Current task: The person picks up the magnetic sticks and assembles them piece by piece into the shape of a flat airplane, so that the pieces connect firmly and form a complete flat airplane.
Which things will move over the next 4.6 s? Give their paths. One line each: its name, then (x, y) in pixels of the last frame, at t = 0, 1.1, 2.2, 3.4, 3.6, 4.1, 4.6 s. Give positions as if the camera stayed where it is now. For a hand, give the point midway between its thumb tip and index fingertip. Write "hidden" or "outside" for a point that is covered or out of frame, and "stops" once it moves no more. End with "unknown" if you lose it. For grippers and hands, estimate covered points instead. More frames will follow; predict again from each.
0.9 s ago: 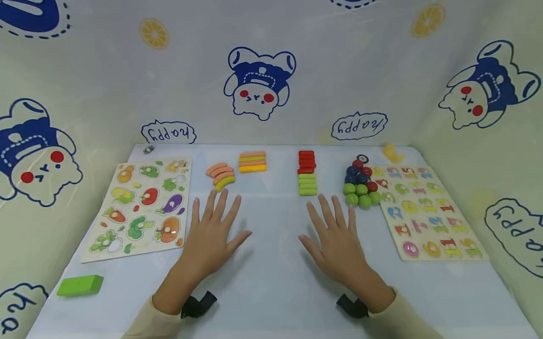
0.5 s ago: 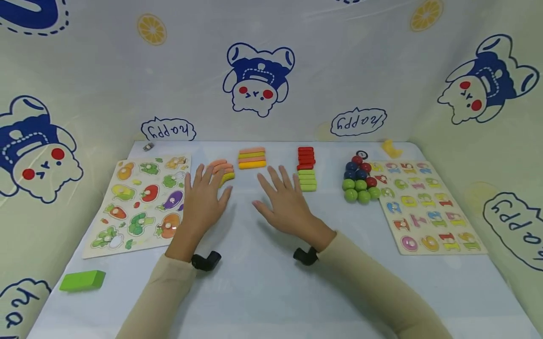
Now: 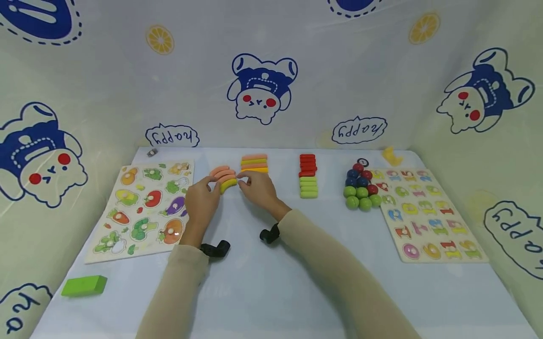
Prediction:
yellow curved magnetic stick: (227, 184) (221, 206) (237, 214) (245, 218) (244, 217) (249, 218) (243, 215)
pink curved magnetic stick: (226, 178) (224, 179) (274, 208) (263, 210) (263, 210) (263, 217) (258, 215)
left hand: (216, 180) (214, 213) (231, 219) (245, 216) (244, 214) (252, 218) (245, 213)
right hand: (235, 180) (231, 180) (280, 213) (264, 214) (264, 213) (264, 214) (256, 223)

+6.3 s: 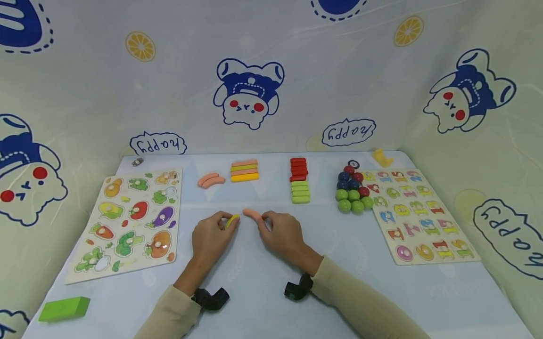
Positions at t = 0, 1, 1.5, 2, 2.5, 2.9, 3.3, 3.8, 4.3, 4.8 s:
yellow curved magnetic stick: (232, 221) (241, 244) (240, 250) (242, 247) (242, 253) stops
pink curved magnetic stick: (254, 215) (249, 221) (247, 225) stops
short light green magnetic stick: (300, 200) (300, 200) (300, 200) (300, 200) (300, 200) (298, 202) (294, 206) (277, 214) (266, 219) (264, 222)
left hand: (233, 220) (240, 223) (251, 223) stops
right hand: (255, 221) (254, 220) (255, 222) (292, 214) (304, 205) (302, 206) (299, 207) (280, 216) (268, 222) (266, 224)

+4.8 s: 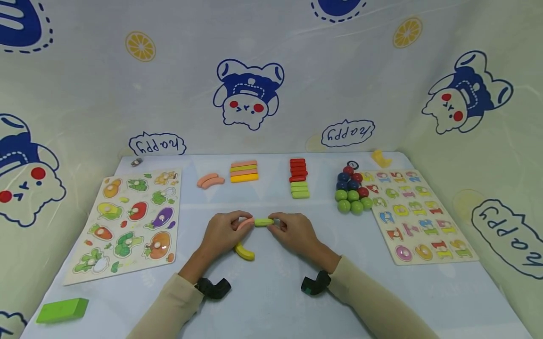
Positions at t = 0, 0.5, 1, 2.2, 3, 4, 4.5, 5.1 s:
green magnetic ball: (344, 206) (344, 206) (344, 206) (344, 206) (344, 206) (340, 208) (302, 217) (280, 216)
right hand: (266, 225) (266, 224) (266, 223) (266, 223) (328, 209) (338, 207) (300, 217) (277, 217)

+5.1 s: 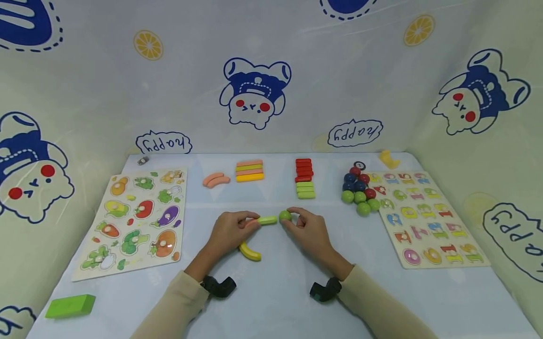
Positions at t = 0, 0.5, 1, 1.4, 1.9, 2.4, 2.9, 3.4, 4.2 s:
short light green magnetic stick: (306, 196) (306, 196) (306, 196) (306, 196) (306, 196) (305, 196) (306, 198) (289, 208) (285, 210)
right hand: (282, 218) (281, 219) (281, 222) (284, 221) (307, 195) (308, 197) (309, 201) (290, 214) (283, 213)

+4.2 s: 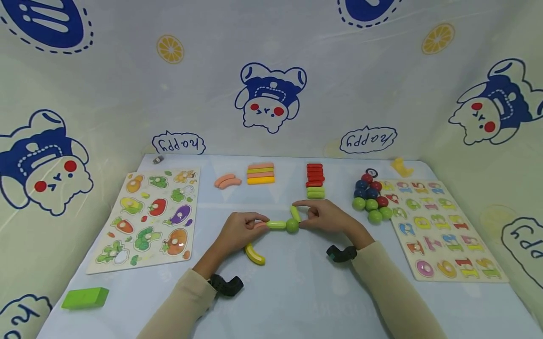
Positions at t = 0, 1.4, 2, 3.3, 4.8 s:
yellow curved magnetic stick: (254, 256) (252, 256) (256, 260) (259, 265) (260, 265)
green magnetic ball: (375, 217) (375, 217) (375, 217) (374, 216) (312, 205)
left hand: (267, 226) (267, 227) (287, 229) (291, 231) (292, 230)
right hand: (294, 216) (294, 208) (294, 209) (373, 215) (313, 208)

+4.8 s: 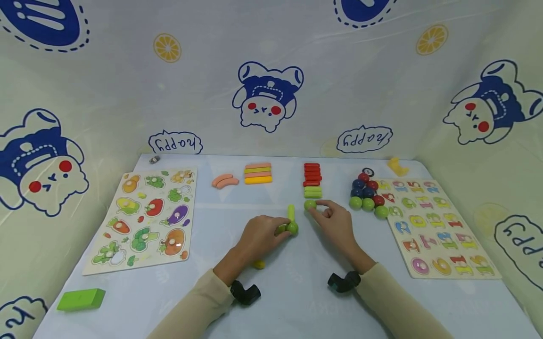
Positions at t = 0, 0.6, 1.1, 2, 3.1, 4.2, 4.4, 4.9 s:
yellow curved magnetic stick: (258, 265) (258, 265) (251, 259) (231, 255) (230, 260) stops
pink curved magnetic stick: hidden hidden (257, 229) (238, 224) hidden hidden hidden hidden
short light green magnetic stick: (282, 227) (282, 227) (275, 229) (254, 224) stops
green magnetic ball: (293, 228) (293, 228) (290, 230) (270, 222) stops
short light green magnetic stick: (291, 213) (292, 214) (292, 215) (271, 208) stops
green magnetic ball: (310, 204) (293, 201) (293, 201) (271, 195) stops
pink curved magnetic stick: (227, 182) (227, 182) (227, 182) (227, 182) (227, 182) (240, 179) (254, 176) (284, 191)
left hand: (289, 230) (289, 230) (259, 230) (243, 224) (266, 225) stops
right hand: (310, 208) (293, 201) (294, 227) (270, 225) (238, 178) (248, 180) (263, 180) (291, 196)

